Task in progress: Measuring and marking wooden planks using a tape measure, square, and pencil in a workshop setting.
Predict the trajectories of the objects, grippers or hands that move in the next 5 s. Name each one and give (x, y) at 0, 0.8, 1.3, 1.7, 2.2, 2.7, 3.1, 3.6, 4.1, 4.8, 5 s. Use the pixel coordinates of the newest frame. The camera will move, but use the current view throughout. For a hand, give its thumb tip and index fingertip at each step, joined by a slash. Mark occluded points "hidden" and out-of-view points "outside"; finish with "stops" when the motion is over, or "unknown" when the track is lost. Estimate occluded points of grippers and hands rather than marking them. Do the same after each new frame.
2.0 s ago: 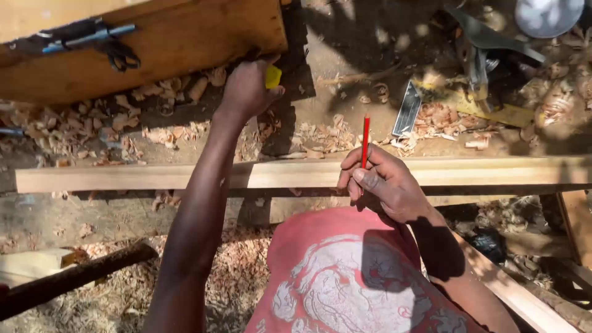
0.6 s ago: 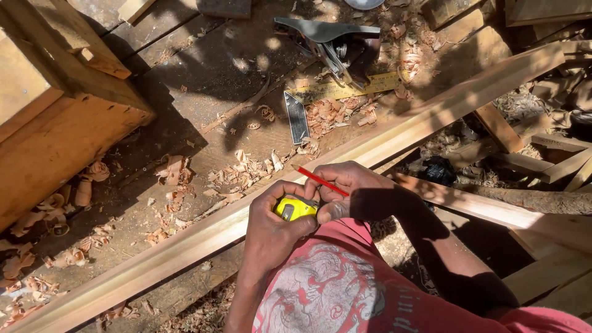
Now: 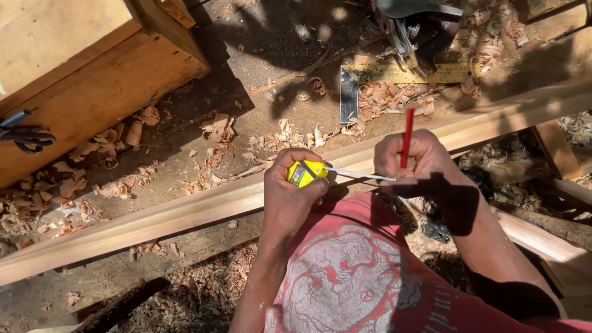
yellow tape measure: (306, 173) (230, 220) (217, 217) (219, 218) (219, 211) stops
red pencil: (407, 139) outside outside (564, 126) (446, 173) (398, 123) (432, 167) (421, 184) (413, 184) stops
left hand: (324, 188)/(318, 165) (247, 214)/(244, 203) (238, 208)/(229, 203) (240, 204)/(230, 207) (240, 195)/(227, 198) (239, 195)/(222, 199) (239, 194)/(221, 199) (237, 194)/(223, 199) (240, 196)/(223, 199) (236, 198)/(223, 199) (235, 197)/(222, 199)
right hand: (388, 184)/(400, 175) outside unknown

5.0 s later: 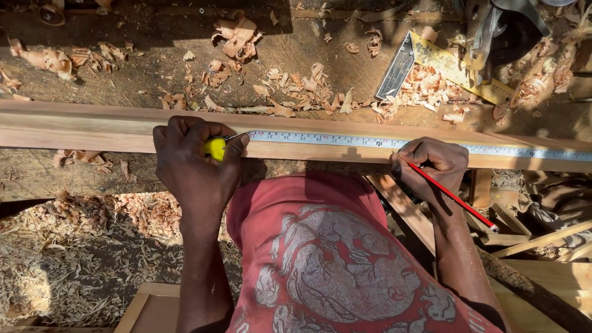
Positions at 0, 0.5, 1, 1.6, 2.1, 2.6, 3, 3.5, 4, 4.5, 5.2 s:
yellow tape measure: (215, 148) (258, 152) (373, 120) (197, 62) (184, 66) stops
red pencil: (449, 193) (493, 198) outside (396, 53) (563, 224) (388, 220) (389, 208) (441, 217) (425, 198) (420, 228) (421, 223)
try square with yellow blade: (438, 59) (438, 59) (438, 59) (449, 65) (542, 113) (391, 126) (398, 117) stops
left hand: (245, 138)/(229, 136) (281, 161)/(271, 162) (394, 144)/(395, 136) (233, 86)/(196, 23) (348, 162)/(359, 144) (339, 221)/(384, 183) (350, 198)/(382, 167) (343, 195)/(379, 168) (344, 191)/(381, 166) (343, 190)/(381, 165) (346, 198)/(382, 166)
right hand: (391, 153)/(406, 166) (418, 166)/(434, 168) outside (409, 61)/(429, 34) (570, 149)/outside (373, 174)/(380, 183) (378, 160)/(388, 164) (446, 174)/(444, 172) (411, 160)/(418, 157) (399, 205)/(398, 201) (417, 198)/(391, 212)

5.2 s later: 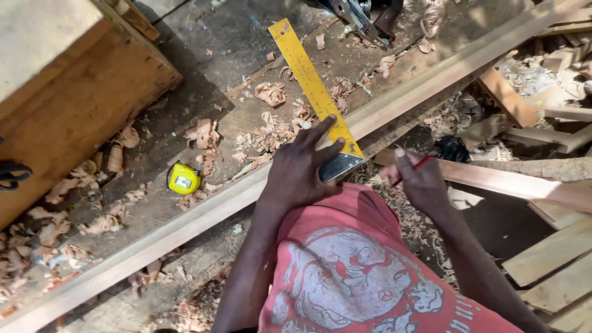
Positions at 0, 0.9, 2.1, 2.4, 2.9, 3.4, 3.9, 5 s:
red pencil: (413, 169) (354, 151) (410, 112) (376, 107) (371, 111) (378, 112) (372, 112) (378, 136)
try square with yellow blade: (324, 105) (307, 120) (312, 92) stops
long planed wooden plank: (328, 137) (301, 133) (313, 122) stops
left hand: (336, 187)/(345, 146) (304, 152)/(287, 115) (316, 160)/(327, 117) (316, 161)/(327, 117) (321, 164)/(331, 116) (322, 161)/(333, 114) (319, 166)/(331, 118) (317, 162)/(330, 115)
right hand: (394, 152)/(386, 177) (342, 148)/(340, 167) (408, 92)/(385, 98) (358, 96)/(356, 87) (351, 100)/(347, 92) (360, 98)/(355, 88) (353, 100)/(349, 91) (359, 128)/(352, 118)

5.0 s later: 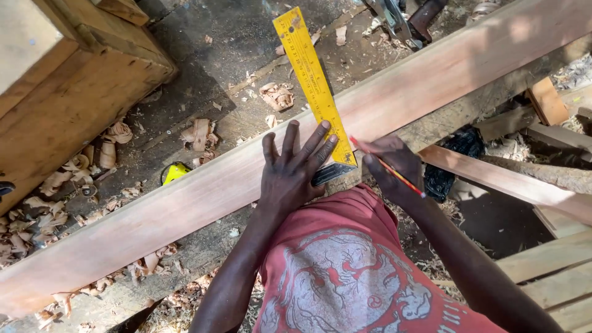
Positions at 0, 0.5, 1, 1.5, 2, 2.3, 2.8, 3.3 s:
red pencil: (388, 167) (382, 151) (378, 155) (387, 175) (355, 158) (434, 113) (440, 77) (527, 140)
try square with yellow blade: (322, 102) (325, 107) (325, 104) (329, 106) (321, 113) (382, 86) (375, 46) (483, 67)
long planed wooden plank: (319, 135) (319, 135) (319, 135) (319, 135) (319, 135) (296, 145) (287, 147) (308, 177)
left hand: (318, 180)/(337, 139) (318, 184)/(338, 141) (320, 188)/(338, 142) (320, 188)/(338, 142) (325, 196)/(326, 138) (254, 152)/(224, 134) (267, 183)/(223, 169) (278, 216)/(238, 205)
right hand: (369, 155)/(362, 142) (363, 138)/(359, 127) (359, 139)/(356, 127) (367, 160)/(367, 147) (347, 163)/(350, 175) (399, 123)/(396, 122) (410, 83)/(403, 96) (499, 131)/(488, 140)

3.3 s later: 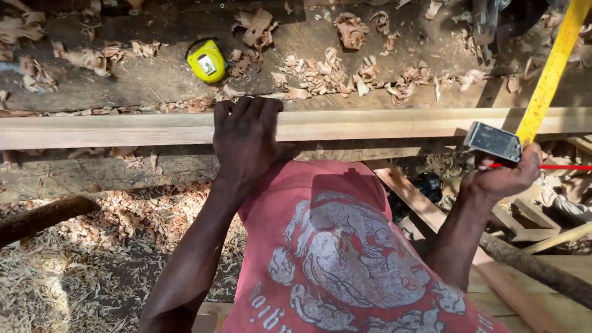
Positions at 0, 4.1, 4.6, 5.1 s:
red pencil: (550, 167) hidden hidden (439, 54)
try square with yellow blade: (546, 91) (346, 24) stops
long planed wooden plank: (347, 124) (344, 64) (357, 67) (364, 77)
left hand: (309, 144)/(275, 114) (310, 92)/(282, 55) (312, 88)/(284, 54) (306, 113)/(273, 74)

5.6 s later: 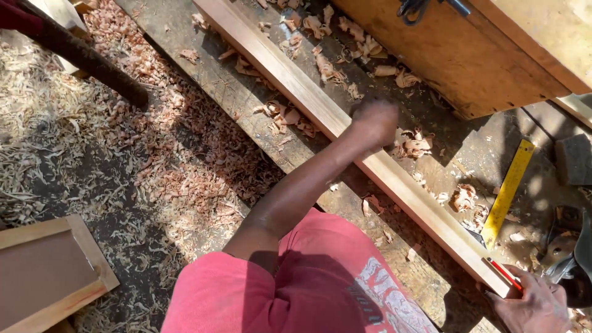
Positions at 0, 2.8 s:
red pencil: (505, 276) (508, 255)
left hand: (383, 139)/(379, 138) outside
right hand: (491, 293)/(512, 269) (476, 252)/(481, 257)

